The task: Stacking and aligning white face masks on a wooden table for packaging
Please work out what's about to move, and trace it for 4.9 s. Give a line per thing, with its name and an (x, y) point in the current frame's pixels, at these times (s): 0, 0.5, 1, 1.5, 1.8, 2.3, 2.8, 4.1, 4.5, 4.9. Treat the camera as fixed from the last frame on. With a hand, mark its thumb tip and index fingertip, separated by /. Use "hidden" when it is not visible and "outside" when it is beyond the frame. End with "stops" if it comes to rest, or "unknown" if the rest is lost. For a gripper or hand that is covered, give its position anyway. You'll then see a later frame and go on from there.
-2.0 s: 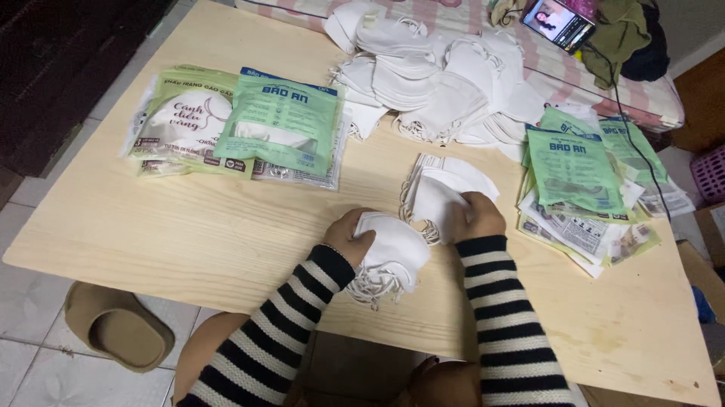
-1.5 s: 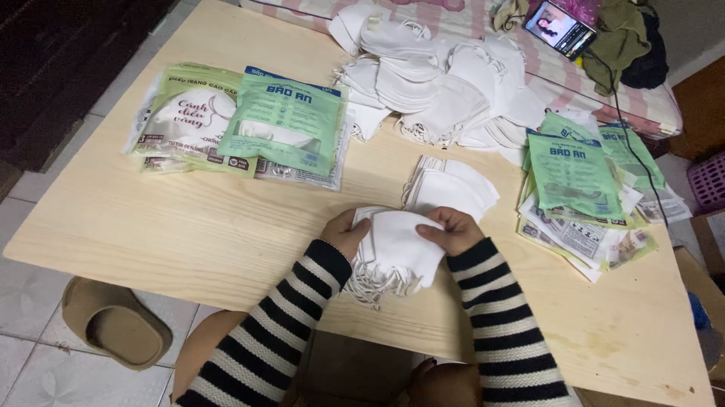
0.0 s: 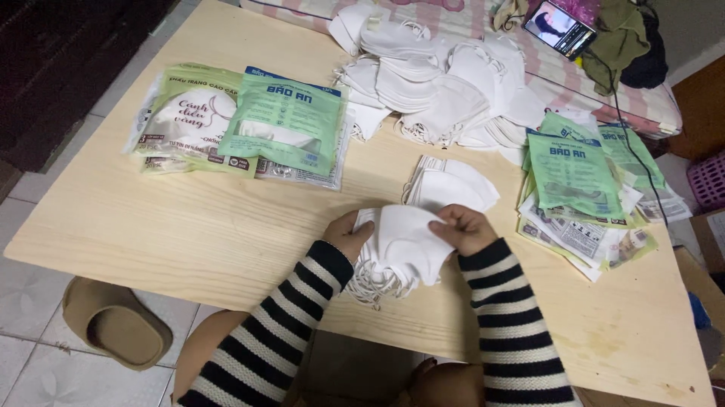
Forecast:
white face mask: (412, 240) (396, 245) (397, 250) (395, 249) hidden hidden hidden hidden hidden hidden
white face mask: (458, 187) (458, 187) (448, 200) (441, 209) (400, 242) (395, 250) (398, 248) hidden hidden hidden
white face mask: hidden hidden hidden hidden (453, 197) (453, 197) (452, 198) (407, 239) (403, 245) (403, 246)
white face mask: hidden hidden hidden hidden hidden hidden hidden (456, 191) (442, 199) (443, 198)
left hand: (375, 221)/(373, 211) (378, 226)/(367, 208) (374, 233)/(385, 217) (383, 222)/(378, 222) (385, 216)/(377, 242) (375, 226)/(373, 228) (371, 222)/(371, 218) (370, 211)/(380, 205) (373, 218)/(375, 216) (378, 221)/(374, 219)
right hand: (430, 224)/(435, 218) (447, 206)/(453, 200) (446, 215)/(474, 190) (446, 218)/(458, 210) (402, 246)/(411, 235) (443, 209)/(474, 181) (440, 213)/(462, 191) (420, 204)/(423, 201) (441, 212)/(471, 182) (466, 191)/(469, 192)

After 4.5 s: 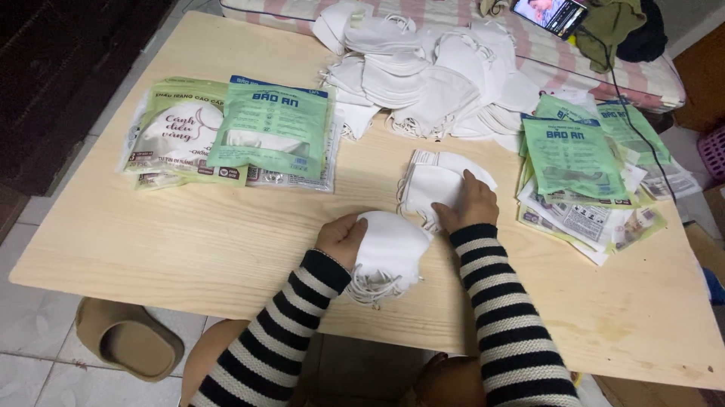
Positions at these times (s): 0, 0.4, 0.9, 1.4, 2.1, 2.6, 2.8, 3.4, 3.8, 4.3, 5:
stack of white face masks: (385, 260) (386, 260) (381, 262) (382, 263) (384, 261) (387, 266) (388, 268) (376, 265) (378, 268) (448, 202) (458, 187)
white face mask: (438, 192) (437, 191) (407, 236) (395, 244) (396, 245) hidden hidden hidden hidden hidden hidden
white face mask: hidden hidden (452, 182) (452, 182) (441, 187) (401, 242) (399, 247) (365, 205) (351, 201) (376, 235) (375, 232)
white face mask: hidden hidden hidden hidden hidden hidden hidden hidden hidden (460, 198) (427, 240)
left hand: (367, 217)/(370, 214) (372, 219)/(369, 218) (365, 213)/(367, 212) (370, 219)/(374, 216) (371, 222)/(371, 208) (378, 219)/(375, 215) (374, 222)/(376, 221) (320, 194)/(331, 192) (307, 190)/(313, 190) (353, 210)/(361, 208) (359, 208)/(367, 205)
right hand: (438, 205)/(466, 173) (461, 182)/(464, 183) (418, 219)/(420, 216) (405, 222)/(407, 219) (464, 181)/(469, 180) (416, 220)/(419, 216) (425, 209)/(429, 206) (396, 232)/(402, 203) (378, 263)/(389, 220) (454, 203)/(476, 170) (434, 225)/(442, 213)

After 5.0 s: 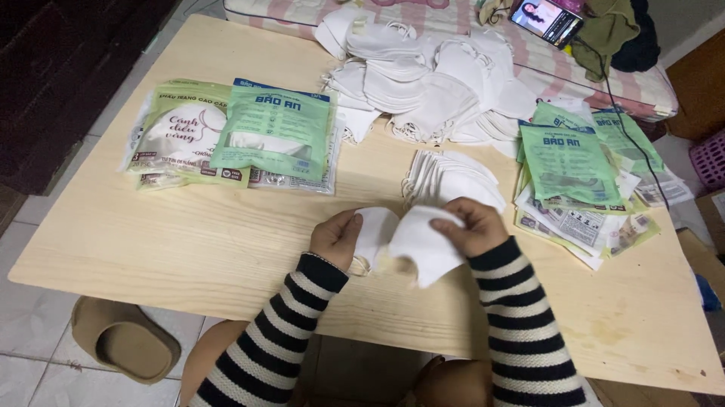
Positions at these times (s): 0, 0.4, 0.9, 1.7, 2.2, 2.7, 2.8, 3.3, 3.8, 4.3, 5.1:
white face mask: (426, 243) (393, 256) (389, 249) (386, 243) hidden hidden hidden hidden hidden hidden hidden
white face mask: hidden (469, 199) (469, 199) (449, 209) (396, 252) (392, 251) (392, 246) (392, 247) (370, 238) hidden hidden
white face mask: hidden hidden hidden hidden (470, 198) (470, 198) (470, 198) (458, 205) (415, 241) (387, 252) (388, 248)
left hand: (360, 210)/(367, 208) (375, 221)/(384, 217) (376, 228)/(383, 221) (366, 219)/(374, 214) (364, 217)/(373, 212) (371, 223)/(379, 214) (372, 220)/(380, 212) (371, 221)/(380, 215) (360, 214)/(366, 209) (370, 219)/(374, 211) (370, 222)/(375, 215)
right hand: (433, 228)/(441, 217) (395, 237)/(401, 231) (404, 213)/(411, 208) (466, 196)/(470, 193) (404, 229)/(411, 222) (395, 229)/(401, 222) (430, 207)/(434, 199) (456, 210)/(477, 190) (428, 221)/(434, 212) (390, 231)/(398, 230) (455, 208)/(481, 187)

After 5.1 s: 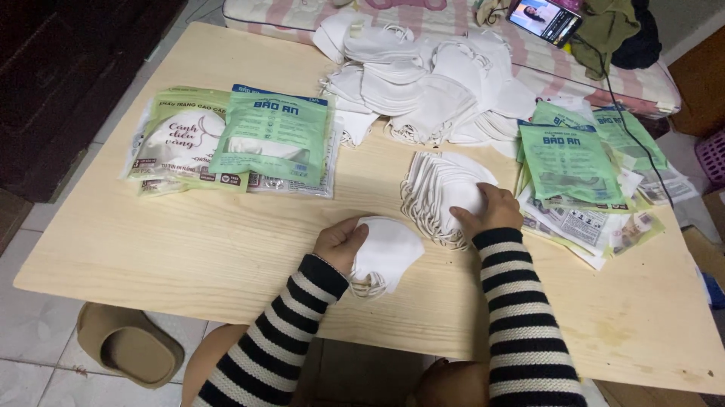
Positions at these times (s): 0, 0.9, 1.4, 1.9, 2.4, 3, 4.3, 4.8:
white face mask: (462, 201) (391, 257) (393, 252) (390, 251) (384, 248) hidden hidden hidden
white face mask: hidden (469, 196) (469, 196) (461, 199) (460, 213) (392, 256) (387, 254) (383, 250)
right hand: (454, 208)/(480, 186) (388, 237)/(394, 232) (436, 204)/(437, 198) (453, 207)/(476, 187) (463, 208)/(474, 197) (388, 237)/(399, 240) (389, 233)/(396, 237) (450, 199)/(482, 169)

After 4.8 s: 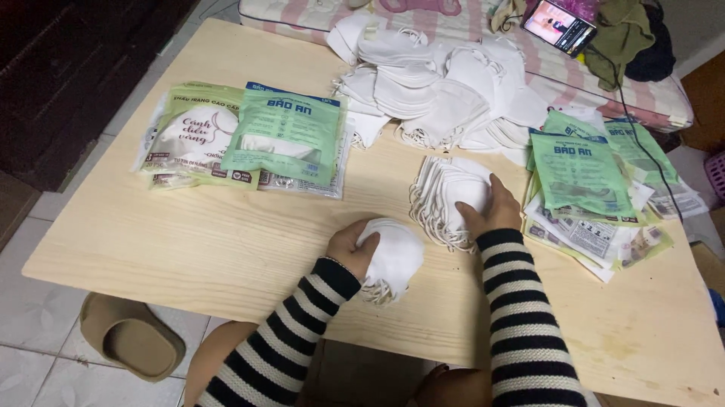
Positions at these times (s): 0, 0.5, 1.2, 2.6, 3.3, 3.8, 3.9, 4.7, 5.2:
white face mask: (464, 197) (467, 199) (445, 248) (402, 260) (388, 250) hidden hidden hidden hidden
white face mask: hidden hidden hidden (465, 202) (437, 244) (393, 252) (393, 252) stops
left hand: (377, 231)/(379, 219) (379, 235)/(392, 218) (378, 223)/(381, 222) (383, 232)/(376, 230) (376, 224)/(376, 224) (371, 217)/(378, 221) (377, 219)/(381, 223) (383, 229)/(382, 230) (382, 228)/(379, 228)
right hand: (460, 205)/(493, 176) (459, 208)/(486, 178) (444, 228)/(450, 218) (458, 212)/(485, 188) (434, 240)/(441, 219) (382, 244)/(393, 237) (381, 244)/(391, 237) (457, 204)/(487, 181) (457, 208)/(480, 182)

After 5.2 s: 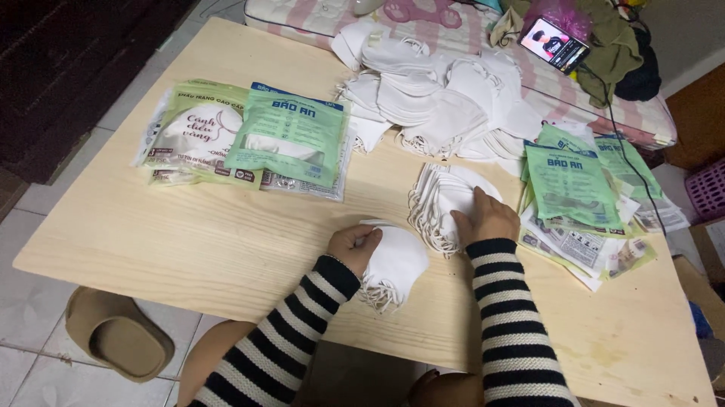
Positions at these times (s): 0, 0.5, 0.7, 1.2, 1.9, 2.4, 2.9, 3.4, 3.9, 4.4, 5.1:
white face mask: (458, 206) (454, 228) (422, 252) (397, 257) (384, 250) (402, 258) (399, 260) (394, 255) hidden hidden hidden
white face mask: hidden hidden hidden (464, 204) (464, 204) (464, 204) (464, 204) (457, 206) (419, 241) (401, 257) (400, 261)
left hand: (381, 230)/(378, 230) (374, 224)/(374, 225) (375, 223)/(376, 225) (373, 218)/(378, 222) (361, 212)/(369, 220) (371, 213)/(377, 227) (377, 232)/(381, 218) (371, 237)/(388, 232) (379, 220)/(387, 225) (382, 232)/(381, 239) (376, 237)/(378, 227)
right hand: (454, 213)/(477, 189) (470, 209)/(479, 192) (428, 231)/(427, 215) (401, 236)/(400, 232) (399, 232)/(401, 228) (413, 235)/(417, 229) (451, 212)/(479, 191) (456, 213)/(476, 198) (429, 228)/(435, 220) (448, 212)/(456, 202) (460, 216)/(484, 193)

